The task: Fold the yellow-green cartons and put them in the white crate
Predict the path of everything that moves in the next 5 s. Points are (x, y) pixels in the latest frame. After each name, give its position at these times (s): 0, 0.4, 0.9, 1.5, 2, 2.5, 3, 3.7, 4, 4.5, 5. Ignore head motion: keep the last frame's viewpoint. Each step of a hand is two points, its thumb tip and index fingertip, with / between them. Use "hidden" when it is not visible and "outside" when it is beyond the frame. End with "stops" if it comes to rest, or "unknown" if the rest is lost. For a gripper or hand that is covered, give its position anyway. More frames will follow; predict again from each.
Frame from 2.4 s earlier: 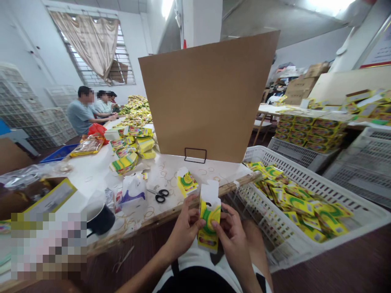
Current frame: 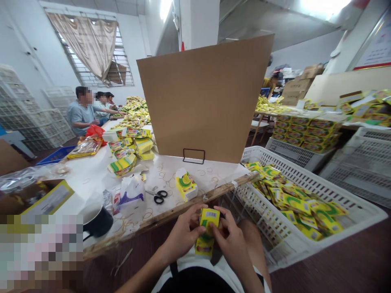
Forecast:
yellow-green carton: hidden (185, 183) (185, 183) (217, 209) (208, 221) (209, 217) (210, 231) (209, 232) (210, 234) (211, 235) (291, 184)
left hand: (208, 232)/(209, 208) (208, 227)/(208, 205) (187, 192)/(190, 190) (204, 235)/(216, 231) (206, 224)/(213, 209) (211, 211)/(216, 209) (211, 229)/(209, 207) (208, 231)/(210, 211) (211, 235)/(214, 213) (213, 233)/(212, 211) (189, 194)/(190, 187)
right hand: (212, 223)/(214, 210) (220, 219)/(222, 212) (232, 214)/(232, 211) (224, 217)/(226, 211) (215, 221)/(214, 216) (215, 221)/(215, 220) (218, 222)/(215, 210) (221, 222)/(215, 216) (212, 226)/(216, 214) (217, 220)/(216, 213) (239, 214)/(240, 209)

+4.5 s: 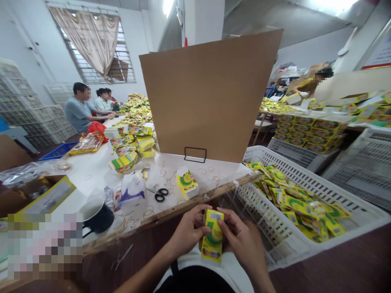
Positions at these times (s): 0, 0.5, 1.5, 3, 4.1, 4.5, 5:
yellow-green carton: (213, 235) (295, 185) hidden hidden hidden hidden hidden
yellow-green carton: (187, 181) (187, 182) (208, 220) (210, 224) (210, 234) (209, 235) (211, 237)
left hand: (215, 233)/(213, 210) (190, 193)/(191, 186) (206, 218)/(216, 210) (208, 226)/(203, 200) (210, 234)/(211, 212) (211, 237)/(211, 211) (213, 234)/(211, 210)
right hand: (219, 220)/(217, 213) (241, 214)/(242, 209) (214, 222)/(214, 217) (215, 223)/(219, 204) (215, 226)/(215, 213) (213, 226)/(215, 213) (217, 222)/(216, 213)

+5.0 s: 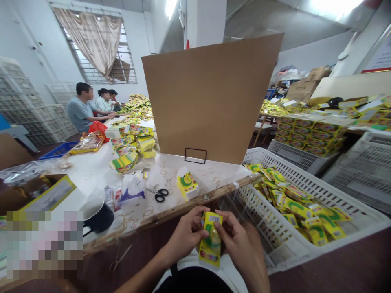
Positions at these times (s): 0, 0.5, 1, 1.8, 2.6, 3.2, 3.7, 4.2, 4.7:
yellow-green carton: (187, 182) (187, 183) (192, 187) (211, 220) (211, 220) (211, 243) (212, 236) (211, 234) (212, 239)
left hand: (213, 234)/(211, 211) (192, 193)/(192, 187) (188, 199)/(194, 195) (210, 219)/(218, 210) (210, 221)/(203, 200) (212, 241)/(207, 221) (211, 236)/(209, 214) stops
right hand: (217, 223)/(216, 214) (238, 216)/(239, 211) (226, 216)/(218, 215) (217, 221)/(217, 215) (216, 221)/(220, 210) (219, 223)/(218, 224) (228, 220)/(219, 217) (216, 225)/(218, 214) (219, 221)/(214, 213)

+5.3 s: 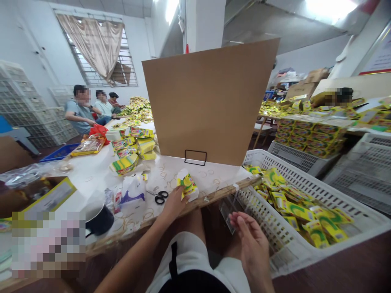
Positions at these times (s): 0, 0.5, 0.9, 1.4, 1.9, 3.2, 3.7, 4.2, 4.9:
yellow-green carton: (186, 185) (185, 184) (224, 213) (209, 222) (208, 221) (208, 238) (209, 244) (208, 238) (210, 242)
left hand: (188, 197)/(188, 187) (182, 187)/(183, 187) (203, 235)/(215, 231) (205, 219)/(215, 213) (204, 221)/(213, 211) (207, 237)/(207, 215) (212, 246)/(211, 215) (207, 240)/(211, 216) (214, 241)/(212, 217)
right hand: (241, 217)/(242, 214) (226, 219)/(226, 216) (226, 219)/(220, 215) (215, 224)/(215, 222) (215, 224)/(211, 223) (217, 226)/(213, 222) (222, 225)/(218, 212) (212, 229)/(212, 216) (217, 223)/(214, 217)

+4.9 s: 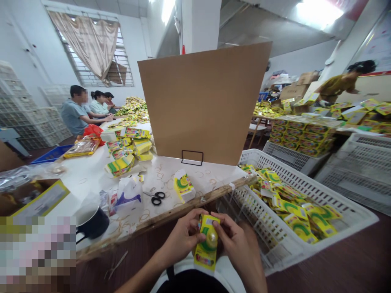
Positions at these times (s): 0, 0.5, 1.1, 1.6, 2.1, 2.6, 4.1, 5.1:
yellow-green carton: (207, 241) (279, 169) hidden hidden hidden hidden hidden hidden
yellow-green carton: (183, 186) (184, 185) (186, 182) (210, 213) (205, 219) (206, 221) (201, 231) (204, 235)
left hand: (211, 239)/(209, 216) (190, 198)/(189, 182) (182, 191)/(187, 188) (200, 217)/(203, 202) (203, 224)/(213, 209) (204, 231)/(213, 211) (199, 228)/(199, 208) (203, 234)/(203, 212)
right hand: (214, 222)/(210, 216) (250, 215)/(254, 210) (222, 216)/(214, 215) (216, 220)/(215, 214) (212, 223)/(212, 219) (213, 223)/(213, 220) (208, 229)/(208, 212) (216, 226)/(211, 214)

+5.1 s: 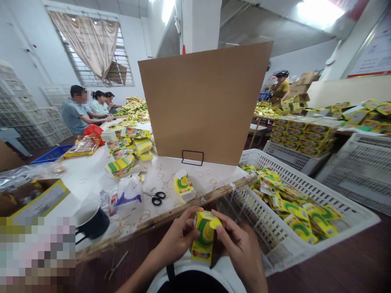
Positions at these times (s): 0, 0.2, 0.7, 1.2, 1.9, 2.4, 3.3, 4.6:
yellow-green carton: (205, 236) (203, 234) (205, 236) (205, 237) (304, 192) hidden hidden hidden
yellow-green carton: hidden hidden hidden (184, 186) (184, 186) (183, 183) (213, 227) (201, 223)
left hand: (203, 234)/(204, 212) (202, 234)/(206, 212) (204, 236)/(207, 214) (205, 232)/(204, 210) (187, 204)/(186, 189) (187, 190)/(186, 190) (208, 237)/(220, 230) (202, 223)/(208, 212)
right hand: (217, 226)/(211, 214) (208, 228)/(211, 214) (208, 228)/(213, 217) (214, 223)/(213, 212) (249, 215)/(255, 212) (226, 218)/(227, 216) (210, 224)/(209, 219) (208, 228)/(206, 218)

